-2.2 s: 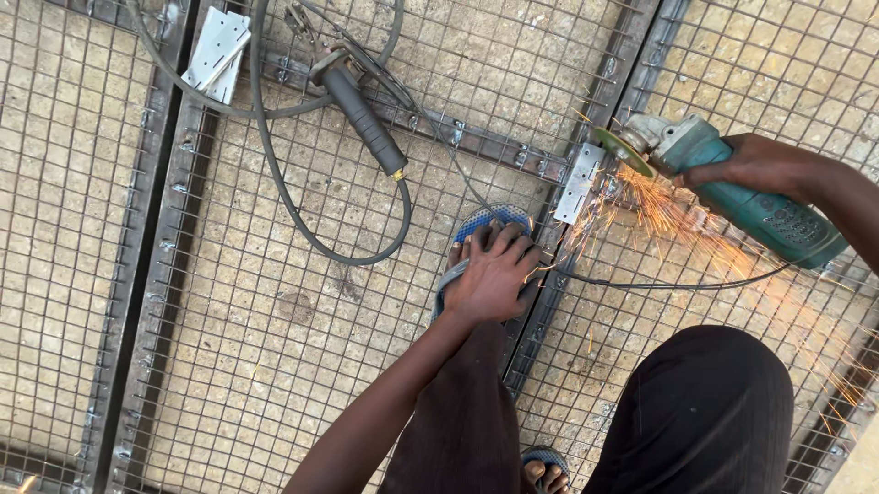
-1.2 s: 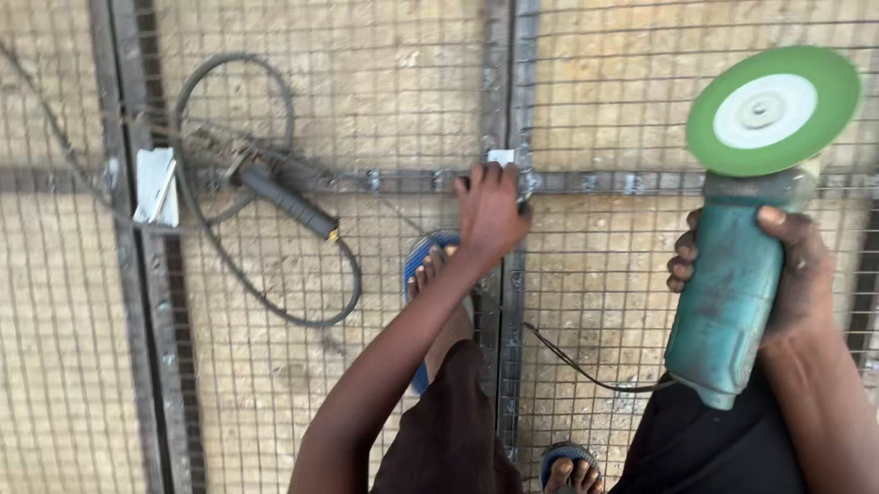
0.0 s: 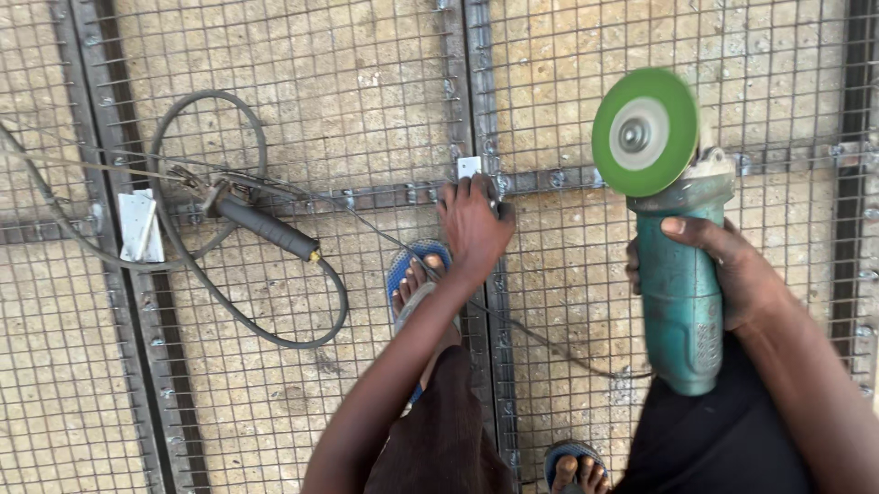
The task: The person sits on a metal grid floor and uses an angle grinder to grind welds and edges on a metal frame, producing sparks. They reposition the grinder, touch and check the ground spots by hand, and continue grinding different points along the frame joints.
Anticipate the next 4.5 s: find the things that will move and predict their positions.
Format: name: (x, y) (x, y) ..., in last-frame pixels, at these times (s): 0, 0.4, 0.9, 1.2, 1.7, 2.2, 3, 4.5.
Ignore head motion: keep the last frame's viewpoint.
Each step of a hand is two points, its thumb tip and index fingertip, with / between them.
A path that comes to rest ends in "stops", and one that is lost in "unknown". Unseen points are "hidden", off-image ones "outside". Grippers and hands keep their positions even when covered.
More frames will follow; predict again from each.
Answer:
teal angle grinder with green disc: (676, 240) (608, 185) (605, 143) (608, 135) (593, 132) (633, 147) (779, 283) (762, 297)
silver metal hinge: (470, 172) (466, 195) (466, 195) (466, 195) (466, 195) (466, 195) (472, 169) hidden
left hand: (502, 210)/(481, 184) (466, 295)/(449, 246) (462, 290)/(439, 229) (465, 288)/(441, 230) (463, 288)/(441, 232) (462, 288)/(443, 236) (499, 204)/(490, 197) (532, 93)/(528, 95)
right hand: (672, 228)/(645, 221) (576, 196)/(592, 170) (573, 155)/(588, 139) (577, 147)/(588, 129) (558, 146)/(582, 135) (607, 149)/(622, 140) (792, 275)/(733, 262) (766, 286)/(723, 267)

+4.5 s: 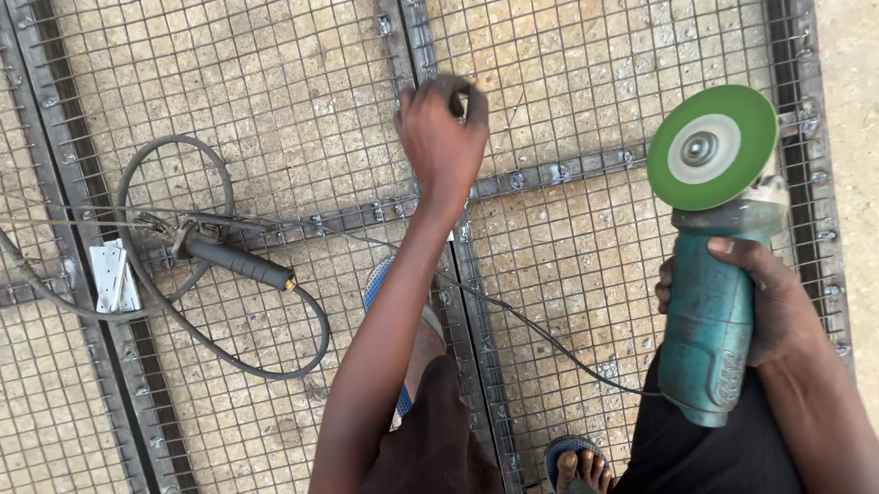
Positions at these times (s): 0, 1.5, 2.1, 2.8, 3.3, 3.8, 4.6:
teal angle grinder with green disc: (717, 261) (759, 265) (638, 225) (561, 159) hidden hidden hidden
left hand: (472, 96)/(470, 98) outside (597, 345)/(641, 321) (579, 236)/(528, 154) unknown
right hand: (716, 249)/(680, 238) (777, 251)/(719, 229) (655, 197)/(608, 218) (588, 126)/(570, 121) (563, 145)/(554, 139) (469, 217)/(475, 207) (340, 326)/(354, 311)

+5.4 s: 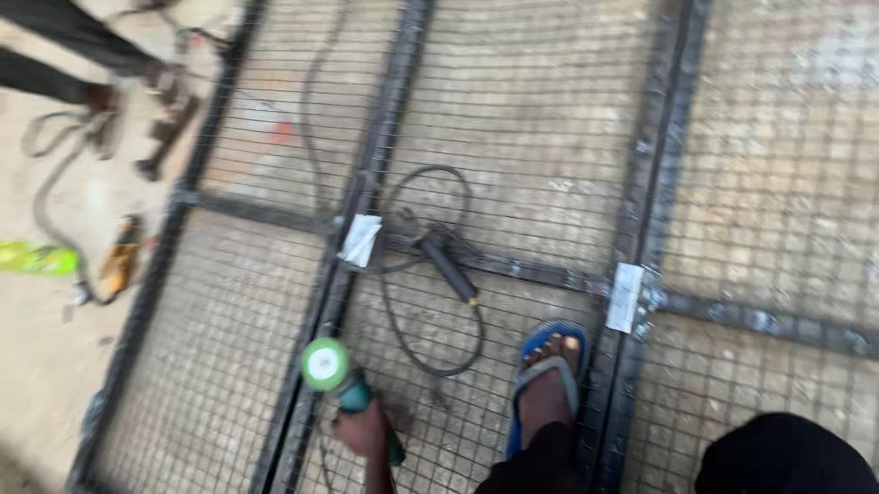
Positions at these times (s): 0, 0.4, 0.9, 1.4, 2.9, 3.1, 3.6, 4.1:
teal angle grinder with green disc: (354, 398) (342, 413) (341, 412) (337, 413) (334, 416) (336, 414) (347, 411) (347, 411)
silver metal hinge: (625, 298) (625, 298) (627, 303) (632, 297) (633, 308) (634, 316) stops
left hand: (378, 397)/(350, 414) (375, 423)/(317, 433) (380, 444)/(329, 439) (376, 444)/(324, 438) (374, 455)/(320, 443) (378, 448)/(333, 433) (437, 406)/(414, 396) (513, 392)/(509, 380)
right hand: (661, 397)/(670, 398) outside (618, 326)/(650, 328) (612, 309)/(634, 319) (618, 349)/(637, 319) (662, 323)/(647, 309) (649, 320)/(686, 309) (640, 346)/(658, 328)

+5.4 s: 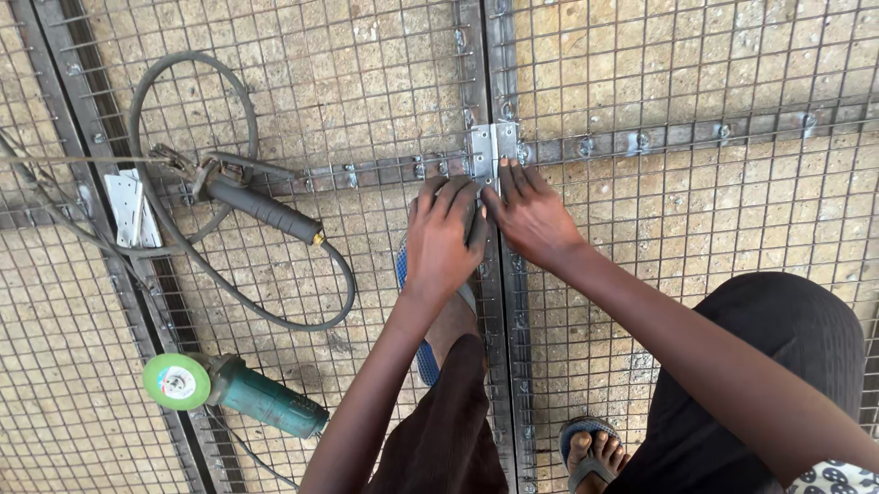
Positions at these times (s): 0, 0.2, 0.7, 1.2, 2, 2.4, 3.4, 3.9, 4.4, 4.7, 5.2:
left hand: (480, 218)/(474, 188) (478, 206)/(485, 166) (484, 180)/(502, 136) (484, 214)/(495, 143) (478, 213)/(492, 160) (475, 220)/(495, 178) (471, 196)/(502, 178) (499, 189)/(515, 143) (356, 350)/(339, 345) (353, 370)/(343, 370) (331, 380)/(306, 384)
right hand: (507, 212)/(490, 181) (510, 215)/(496, 186) (503, 215)/(498, 190) (513, 206)/(520, 175) (647, 198)/(658, 188) (591, 202)/(596, 191) (563, 187)/(573, 166) (553, 188)/(562, 165) (561, 182)/(569, 175) (523, 159)/(530, 159) (513, 167)/(521, 173)

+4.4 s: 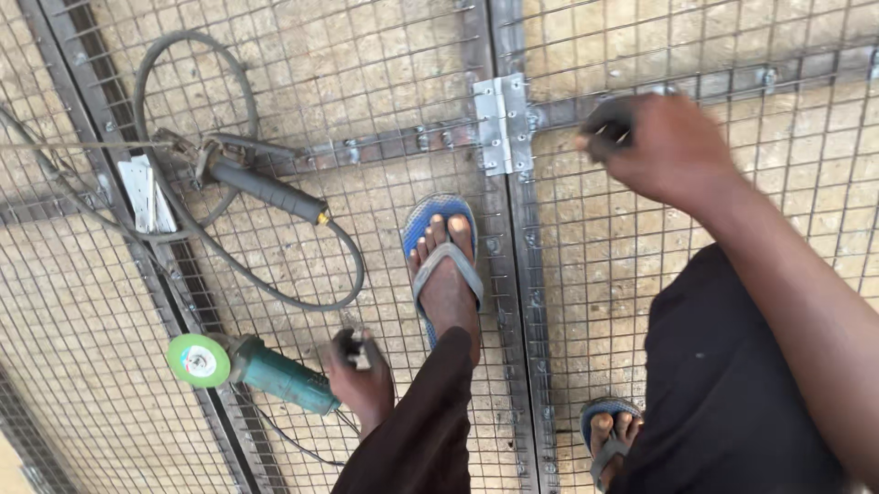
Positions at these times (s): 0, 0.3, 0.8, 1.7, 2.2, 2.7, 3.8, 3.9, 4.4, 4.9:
teal angle grinder with green disc: (258, 369) (258, 369) (258, 369) (274, 373) (485, 214) (467, 226) (443, 247) stops
left hand: (369, 330)/(351, 324) (366, 349)/(356, 349) (348, 359)/(324, 363) (321, 410)/(275, 379) (452, 360)/(481, 274) outside/(503, 403) (387, 294)/(403, 240) (385, 292)/(401, 237) (396, 289)/(408, 234) (386, 294)/(403, 239)
right hand: (578, 144)/(588, 137) (537, 123)/(546, 123) (527, 132)/(536, 138) (397, 333)/(392, 315) (486, 221)/(441, 196) (467, 225)/(414, 212) (437, 242)/(410, 238) (437, 241)/(409, 237) (450, 239)/(436, 230) (446, 240)/(431, 228)

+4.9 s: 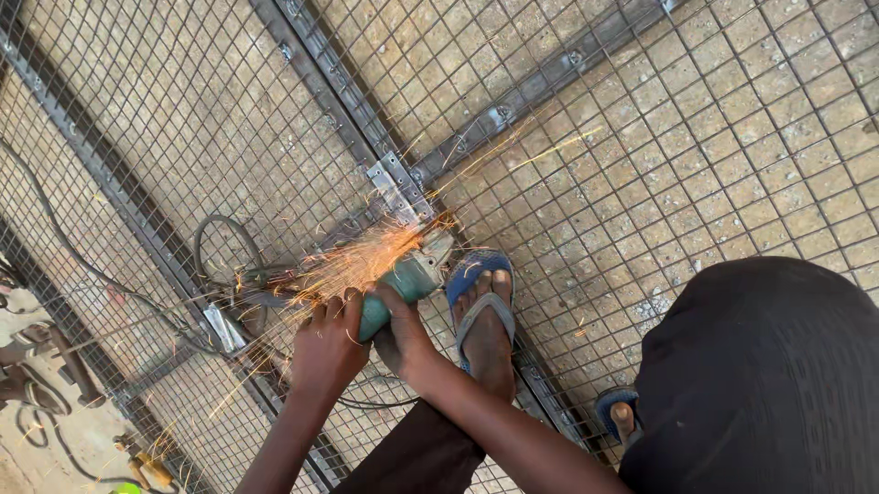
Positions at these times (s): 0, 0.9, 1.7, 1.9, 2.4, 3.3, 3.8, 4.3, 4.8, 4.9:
teal angle grinder with green disc: (396, 285) (348, 320) (382, 309) (369, 313) (365, 349) (404, 342) (406, 346) (415, 315) (331, 250) (318, 261)
silver metal hinge: (400, 191) (400, 191) (400, 191) (400, 191) (400, 191) (404, 174) (481, 118) (509, 95) stops
left hand: (361, 338)/(354, 293) (387, 441)/(375, 387) (416, 427)/(419, 376) (417, 436)/(381, 372) (406, 371)/(403, 359) (440, 361)/(434, 356) (442, 368)/(435, 359) (420, 374)/(428, 335) (405, 377)/(361, 325) (386, 394)/(375, 343)
right hand: (375, 284)/(373, 277) (331, 336)/(338, 325) (367, 314)/(375, 324) (357, 321)/(369, 323) (392, 330)/(408, 309) (409, 153)/(430, 150) (487, 90)/(511, 80) (449, 328)/(456, 298) (322, 267)/(326, 268) (304, 259)/(313, 276)

